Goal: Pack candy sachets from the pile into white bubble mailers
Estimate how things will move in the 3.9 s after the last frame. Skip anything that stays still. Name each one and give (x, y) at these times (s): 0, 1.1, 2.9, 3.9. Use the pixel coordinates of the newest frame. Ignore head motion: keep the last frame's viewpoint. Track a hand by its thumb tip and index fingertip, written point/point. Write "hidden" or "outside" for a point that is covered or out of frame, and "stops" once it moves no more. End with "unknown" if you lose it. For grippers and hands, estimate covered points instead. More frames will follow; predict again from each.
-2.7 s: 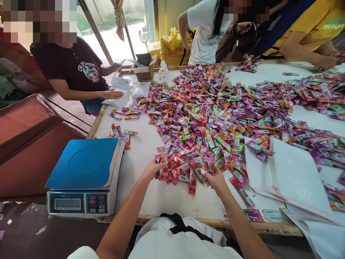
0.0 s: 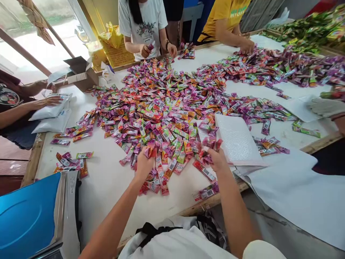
bunch of candy sachets: (209, 149) (183, 148) (170, 159) (171, 142)
left hand: (156, 152)/(156, 150) (178, 154)/(176, 151) (170, 160)/(169, 159) (168, 143)/(161, 138)
right hand: (201, 147)/(202, 147) (185, 157)/(187, 156) (171, 163)/(173, 160) (177, 145)/(178, 143)

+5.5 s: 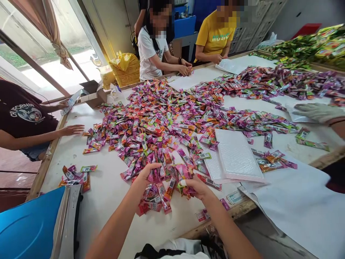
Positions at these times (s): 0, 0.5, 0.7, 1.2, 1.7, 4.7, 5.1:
bunch of candy sachets: (171, 175) (207, 184) (211, 184) (182, 187) (175, 187) hidden (144, 193)
white bubble mailer: (237, 154) (237, 154) (237, 154) (237, 154) (237, 154) (120, 192) (113, 195)
right hand: (182, 183)/(181, 175) (198, 197)/(199, 192) (201, 191)/(201, 184) (193, 194)/(185, 187) (180, 192)/(179, 182) unknown

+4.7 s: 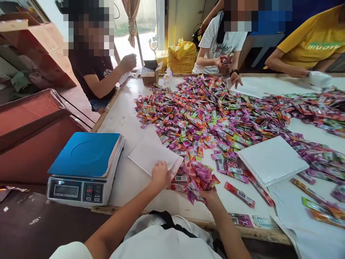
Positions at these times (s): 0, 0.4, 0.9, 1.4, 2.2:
white bubble mailer: (153, 157) (148, 156) (149, 155) (145, 158) (150, 143)
left hand: (167, 172)/(165, 168) (165, 164)/(165, 166) (165, 159)/(167, 158) (161, 165)/(161, 164) (171, 163)/(173, 163)

